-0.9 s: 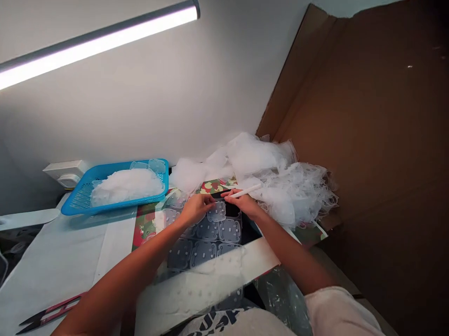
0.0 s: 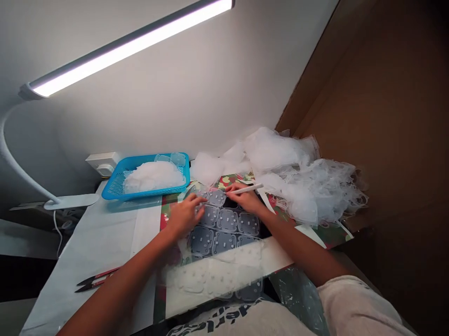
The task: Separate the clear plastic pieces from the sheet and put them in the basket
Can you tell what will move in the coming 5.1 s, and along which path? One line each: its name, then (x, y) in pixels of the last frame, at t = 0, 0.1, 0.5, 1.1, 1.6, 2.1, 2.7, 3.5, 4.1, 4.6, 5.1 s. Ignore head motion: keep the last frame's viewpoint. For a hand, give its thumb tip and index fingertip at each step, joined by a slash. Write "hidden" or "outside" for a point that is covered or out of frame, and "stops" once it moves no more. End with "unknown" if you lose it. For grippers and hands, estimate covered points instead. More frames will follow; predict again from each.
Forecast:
white craft knife: (246, 189) (232, 199) (227, 200) (254, 189) (247, 199) (234, 181) (217, 193) (206, 203) (255, 182) (231, 188) (224, 186)
sheet of clear plastic pieces: (219, 245) (218, 245) (216, 244) (218, 245) (219, 246) (218, 246) (212, 245) (210, 245) (217, 248) (213, 252) (215, 252)
clear dotted plastic piece: (216, 198) (216, 198) (216, 198) (229, 190) (217, 202) (213, 204) hidden hidden hidden hidden hidden
clear dotted plastic piece: hidden hidden hidden hidden hidden hidden (197, 197) (192, 197) (222, 187) (201, 211) (195, 215)
left hand: (201, 207)/(204, 205) (207, 215)/(210, 205) (206, 220)/(210, 208) (206, 221)/(209, 208) (219, 197)/(215, 203) (210, 201)/(211, 204) (185, 215)/(193, 206) (187, 226)/(195, 206) (187, 219)/(196, 208) (203, 211)/(204, 205) (194, 209)/(196, 212)
right hand: (229, 193)/(234, 196) (218, 201)/(224, 204) (214, 204)/(219, 206) (236, 187)/(237, 191) (225, 201)/(231, 206) (218, 190)/(227, 191) (202, 196)/(207, 199) (197, 204)/(201, 207) (233, 180)/(238, 185) (207, 201)/(214, 203) (208, 192)/(214, 195)

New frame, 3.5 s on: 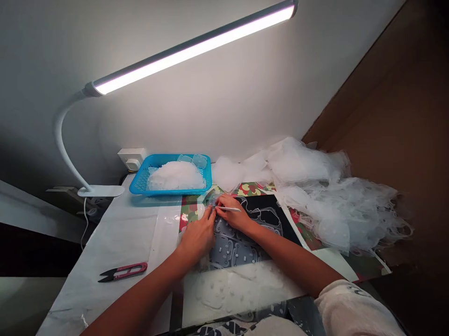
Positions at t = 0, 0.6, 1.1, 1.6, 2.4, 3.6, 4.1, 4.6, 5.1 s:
white craft knife: (227, 208) (284, 194) (259, 197) (248, 193) (242, 200) (287, 237) (291, 232) (310, 232) (298, 203)
sheet of clear plastic pieces: (232, 254) (239, 258) (240, 264) (239, 264) (240, 263) (246, 258) (246, 258) (244, 257) (243, 249)
clear dotted plastic piece: (214, 201) (247, 195) (225, 217) (219, 220) (213, 226) (233, 234) (222, 219) hidden hidden
left hand: (207, 230)/(215, 209) (207, 223)/(216, 212) (228, 217)/(226, 210) (219, 213)/(219, 217) (207, 223)/(208, 224) (231, 235)/(232, 231) (213, 203)/(210, 211) (194, 158)/(191, 161) (225, 197)/(226, 199)
right hand: (218, 208)/(222, 211) (259, 188)/(263, 194) (234, 207)/(240, 211) (231, 198)/(237, 201) (221, 214)/(229, 215) (251, 233)/(252, 241) (258, 225)/(262, 235) (279, 222)/(282, 229) (274, 201)/(279, 206)

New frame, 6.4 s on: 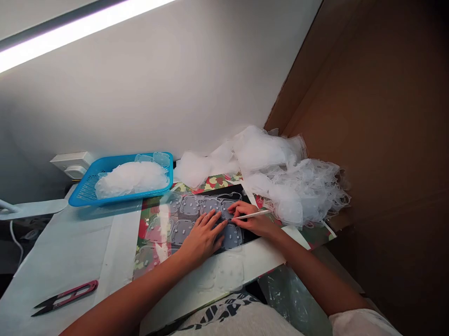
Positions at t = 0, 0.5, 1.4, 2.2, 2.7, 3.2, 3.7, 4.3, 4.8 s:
white craft knife: (251, 216) (248, 220) (289, 211) (255, 194) (259, 191) (265, 197) (246, 206) (230, 217) (225, 230)
clear dotted plastic piece: (231, 210) (231, 210) (254, 191) (231, 216) (213, 215) (207, 224) (192, 230) hidden hidden
left hand: (221, 236)/(228, 223) (220, 236)/(227, 223) (221, 234)/(226, 223) (233, 207)/(229, 208) (209, 209)/(200, 211) (200, 217)/(194, 217) (197, 218)/(201, 216) (205, 235)/(209, 221) (202, 235)/(209, 222)
right hand: (235, 220)/(238, 224) (232, 222)/(236, 225) (264, 200)/(266, 207) (237, 201)/(243, 205) (242, 196)/(247, 200) (243, 199)/(247, 205) (224, 210)/(228, 215) (214, 219)/(217, 223) (215, 215)/(212, 219)

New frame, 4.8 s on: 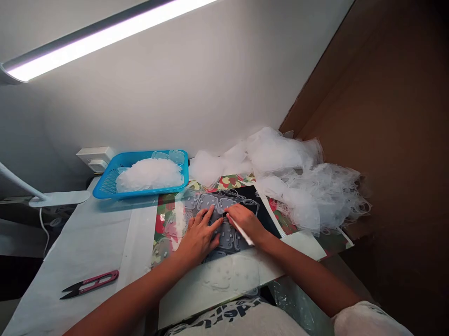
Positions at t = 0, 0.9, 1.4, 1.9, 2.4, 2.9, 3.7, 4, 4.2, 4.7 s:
white craft knife: (240, 230) (261, 193) (254, 189) (264, 192) (245, 203) (225, 208) (245, 205) (245, 208) (222, 214) (215, 220)
clear dotted plastic piece: (227, 206) (230, 210) (226, 213) (212, 213) (180, 236) hidden hidden hidden hidden hidden
left hand: (216, 233)/(222, 220) (228, 206)/(229, 205) (225, 207)/(222, 211) (207, 210)/(201, 213) (193, 208)/(192, 220) (200, 227)/(205, 215) (199, 229)/(205, 217) stops
right hand: (230, 214)/(227, 217) (240, 198)/(245, 202) (239, 195)/(244, 199) (242, 196)/(246, 200) (225, 208)/(229, 212) (211, 213)/(215, 217) (231, 197)/(231, 202) (227, 207)/(230, 213) (207, 216)/(210, 220) (206, 210)/(206, 214)

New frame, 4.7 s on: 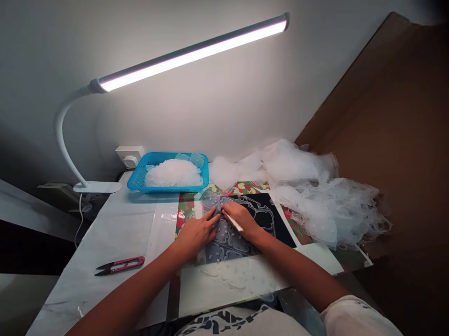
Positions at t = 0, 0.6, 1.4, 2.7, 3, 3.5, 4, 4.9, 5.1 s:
white craft knife: (232, 220) (257, 219) (247, 193) (285, 210) (283, 209) (283, 192) (238, 204) (232, 216) (277, 183)
clear dotted plastic piece: (226, 204) (227, 208) (217, 215) (185, 186) hidden hidden hidden hidden hidden
clear dotted plastic piece: hidden hidden hidden (221, 200) (221, 200) (221, 200) (221, 200) (218, 201) (247, 185)
left hand: (214, 228)/(219, 216) (228, 199)/(223, 209) (214, 213)/(209, 217) (189, 178)/(181, 182) (176, 150)/(167, 156) (238, 268)/(250, 240) (222, 230)/(221, 215) (222, 231)/(222, 218) (221, 231)/(221, 219)
right hand: (225, 210)/(223, 214) (236, 212)/(238, 218) (236, 195)/(242, 199) (259, 208)/(262, 214) (263, 207)/(266, 212) (274, 192)/(277, 196) (224, 208)/(228, 212) (225, 204)/(224, 207) (254, 180)/(254, 185)

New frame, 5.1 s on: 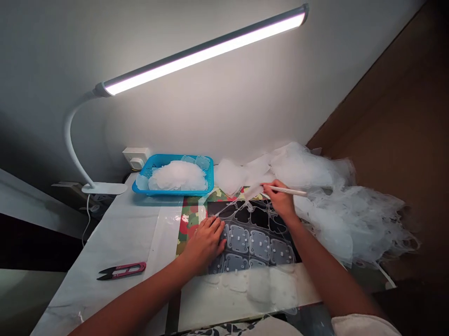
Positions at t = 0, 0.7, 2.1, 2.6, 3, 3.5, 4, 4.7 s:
white craft knife: (286, 190) (260, 201) (305, 217) (304, 218) (306, 227) (309, 227) (296, 245) (344, 242)
sheet of clear plastic pieces: (244, 252) (244, 255) (251, 256) (249, 253) (245, 246) (242, 238) (239, 240) (235, 236)
clear dotted plastic piece: (253, 191) (228, 222) (235, 228) (205, 254) hidden hidden hidden hidden
clear dotted plastic piece: hidden hidden (286, 252) (286, 252) (286, 252) (286, 252) (286, 252) (298, 219)
left hand: (225, 239)/(225, 225) (230, 216)/(225, 213) (216, 204)/(230, 205) (231, 220)/(225, 212) (222, 214)/(220, 214) (258, 249)/(262, 236) (259, 258)/(265, 243) (257, 256)/(262, 242)
right hand: (260, 186)/(261, 191) (236, 209)/(243, 212) (279, 214)/(283, 220) (278, 217)/(282, 221) (284, 218)/(286, 223) (282, 221)/(282, 224) (274, 242)/(278, 246) (312, 225)/(312, 233)

